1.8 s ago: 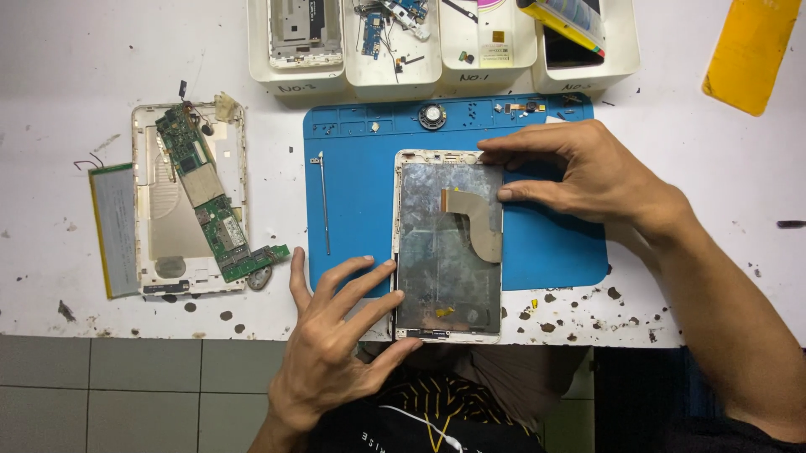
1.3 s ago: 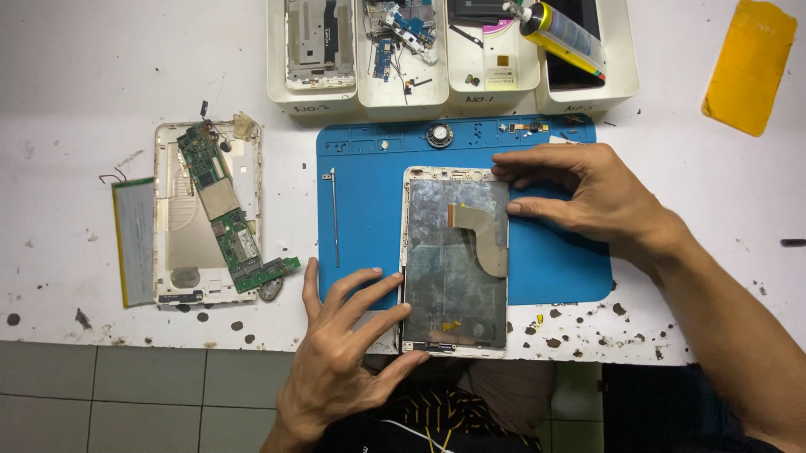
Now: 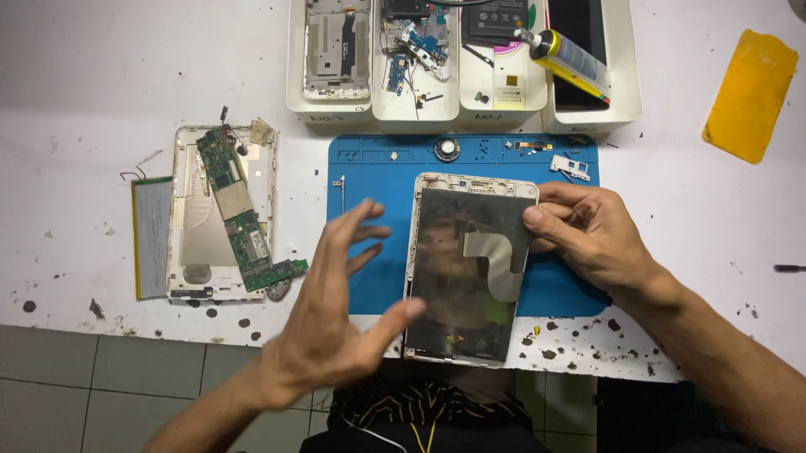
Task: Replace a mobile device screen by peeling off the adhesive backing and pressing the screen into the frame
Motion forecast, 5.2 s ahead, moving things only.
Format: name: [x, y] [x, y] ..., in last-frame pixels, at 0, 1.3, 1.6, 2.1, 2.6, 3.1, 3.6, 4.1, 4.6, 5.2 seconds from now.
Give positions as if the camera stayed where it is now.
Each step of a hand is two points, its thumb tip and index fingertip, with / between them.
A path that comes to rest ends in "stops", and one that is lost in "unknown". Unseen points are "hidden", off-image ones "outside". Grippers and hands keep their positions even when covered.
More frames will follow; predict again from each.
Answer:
tablet screen assembly with white frame: [469, 269] [469, 268] [470, 260] [475, 250] [477, 229] [506, 244] [498, 235] [482, 234] [479, 238] [529, 238]
left hand: [420, 303]/[371, 201] [452, 195]/[465, 186] [450, 190]/[464, 182] [456, 199]/[466, 191] [435, 184]/[443, 163] [443, 229]/[448, 206] [454, 225]/[465, 213] [465, 226]/[475, 220] [465, 229]/[474, 216] [443, 222]/[453, 207]
right hand: [529, 215]/[516, 212] [522, 208]/[504, 200] [531, 193]/[507, 192] [522, 190]/[497, 178] [569, 189]/[495, 197] [549, 263]/[532, 222] [521, 265]/[523, 206] [502, 247]/[496, 219] [500, 238]/[501, 223] [567, 258]/[564, 211]

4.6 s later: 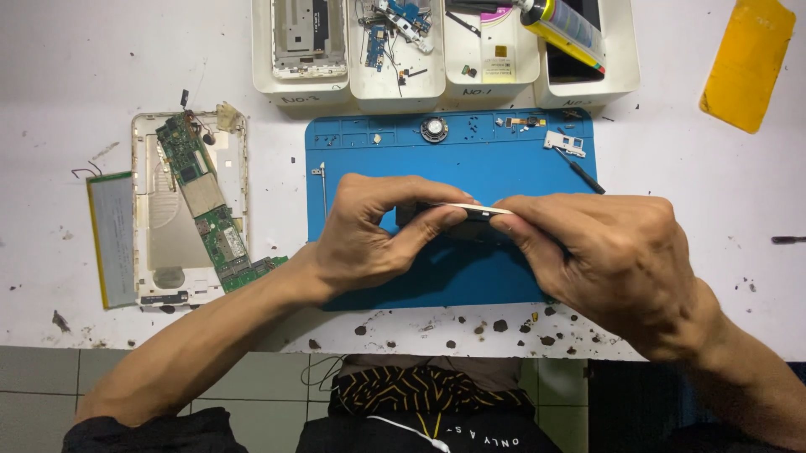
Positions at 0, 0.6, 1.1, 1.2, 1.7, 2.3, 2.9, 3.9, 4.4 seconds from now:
tablet screen assembly with white frame: [476, 224] [529, 222] [511, 220] [508, 217] [508, 212] [525, 209] [527, 211] [479, 205] [473, 198]
left hand: [461, 216]/[470, 200] [436, 208]/[446, 191] [426, 200]/[438, 190] [419, 195]/[433, 184] [503, 232]/[496, 176] [511, 207]/[475, 213] [508, 203]/[474, 222] [436, 193]/[441, 190] [361, 176]/[364, 172]
right hand: [499, 223]/[498, 207] [570, 241]/[566, 190] [572, 221]/[574, 196] [569, 219]/[570, 195] [552, 220]/[553, 196] [529, 213]/[538, 193] [529, 216]/[533, 205] [551, 218]/[546, 183] [538, 222]/[546, 179]

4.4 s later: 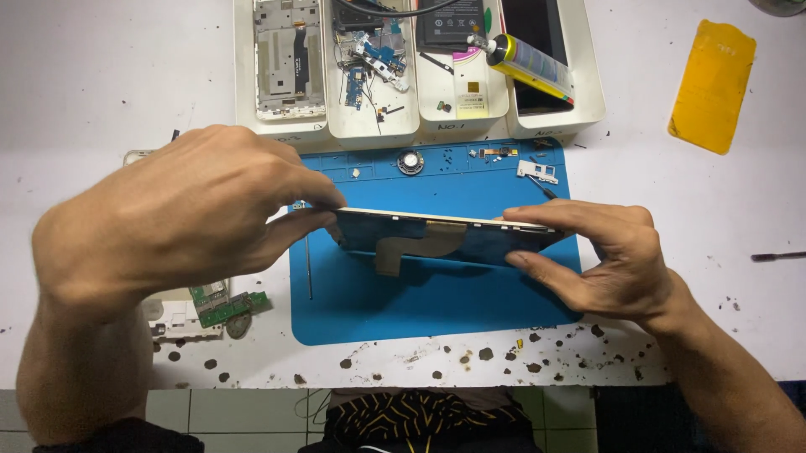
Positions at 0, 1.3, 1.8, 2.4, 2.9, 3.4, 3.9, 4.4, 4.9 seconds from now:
tablet screen assembly with white frame: [443, 237] [428, 250] [428, 253] [425, 257] [431, 260] [450, 266] [448, 266] [445, 271] [445, 256]
left hand: [333, 221]/[338, 215] [339, 212]/[356, 195] [343, 216]/[357, 207] [322, 206]/[358, 212] [372, 182]/[326, 214] [466, 235]/[467, 229] [456, 234]/[458, 229] [457, 235]/[459, 228] [463, 224]/[455, 219]
right hand: [509, 256]/[512, 216] [543, 230]/[505, 198] [514, 242]/[499, 202] [527, 218]/[501, 208] [539, 216]/[503, 208] [537, 220]/[502, 214] [532, 239]/[499, 217] [526, 238]/[501, 224] [518, 248]/[506, 244]

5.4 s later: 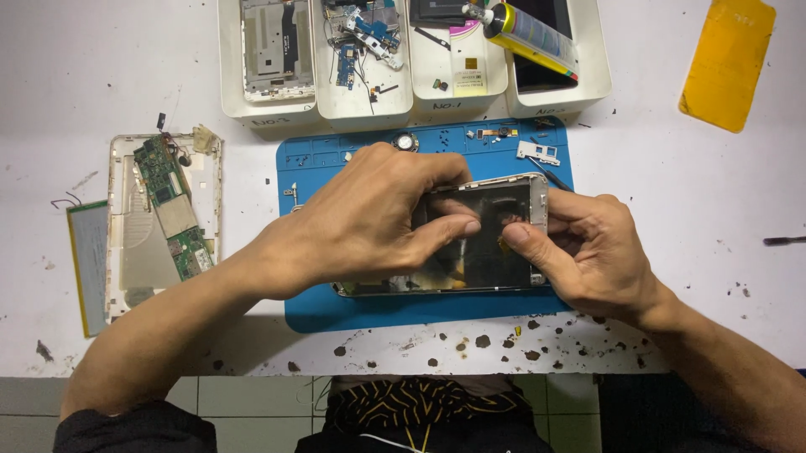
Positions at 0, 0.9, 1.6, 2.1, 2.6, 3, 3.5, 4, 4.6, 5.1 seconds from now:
tablet screen assembly with white frame: [443, 242] [468, 228] [447, 249] [444, 249] [444, 249] [416, 256] [417, 252] [433, 250] [444, 265] [440, 267]
small white SIM tray: [538, 152] [538, 152] [538, 152] [538, 152] [538, 152] [538, 152] [538, 152] [538, 152] [538, 152] [522, 165]
left hand: [472, 224]/[459, 210] [470, 191]/[467, 187] [422, 210]/[433, 187] [421, 209]/[429, 186] [422, 210]/[431, 185] [408, 223]/[378, 183] [410, 219]/[383, 150] [381, 263]/[411, 131] [420, 217]/[436, 192] [419, 305]/[414, 249]
right hand: [509, 232]/[500, 228] [528, 219]/[520, 200] [520, 195]/[487, 201] [507, 194]/[495, 216] [502, 208]/[481, 191] [504, 204]/[492, 171] [474, 251]/[478, 188] [481, 229]/[489, 142] [536, 270]/[560, 271] [588, 204]/[577, 179]

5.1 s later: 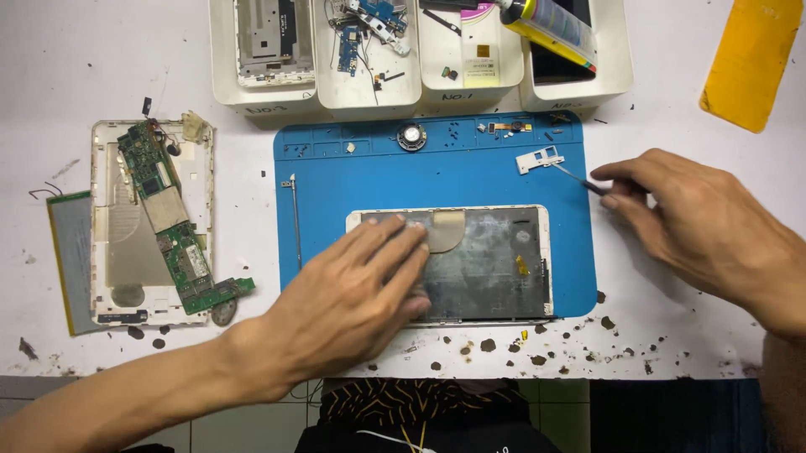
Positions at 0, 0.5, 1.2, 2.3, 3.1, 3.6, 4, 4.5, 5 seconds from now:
thin black-handled metal tool: [586, 184] [377, 158] hidden [311, 156] [284, 157] [279, 154] hidden hidden hidden
left hand: [430, 307]/[426, 247] [431, 324]/[417, 260] [423, 319]/[413, 258] [417, 306]/[403, 257] stops
right hand: [609, 202]/[597, 176] [406, 197]/[405, 191] [399, 213]/[393, 207] [388, 194]/[382, 188] [370, 202]/[363, 186] [366, 192]/[361, 181] [368, 192]/[358, 188] [372, 189]/[359, 184] [364, 194]/[358, 189]

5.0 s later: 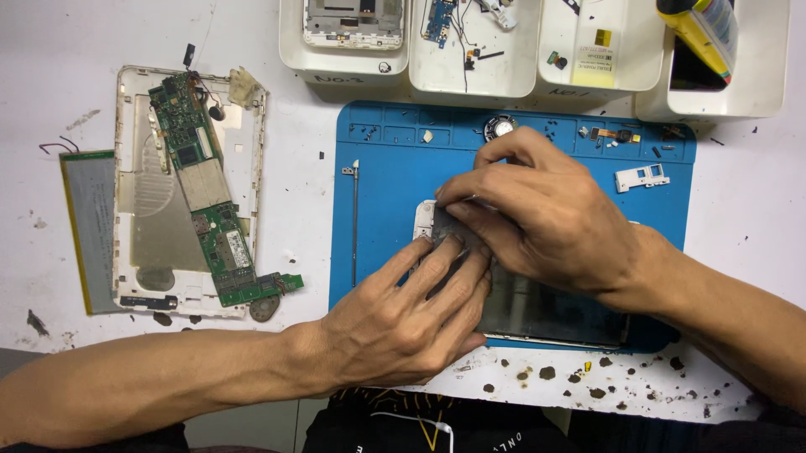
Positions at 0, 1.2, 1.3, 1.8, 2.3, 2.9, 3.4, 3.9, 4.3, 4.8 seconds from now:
thin black-handled metal tool: hidden hidden hidden [478, 200] [485, 192] [499, 207] [515, 203] [517, 211] [526, 214] [557, 205]
right hand: [451, 204]/[444, 196] [464, 205]/[457, 194] [455, 209]/[444, 201] [471, 201]/[469, 194] [475, 192]/[476, 186] [486, 211]/[481, 204] [509, 203]/[500, 198] [509, 217]/[507, 209] [515, 222]/[508, 211] [547, 210]/[541, 196]

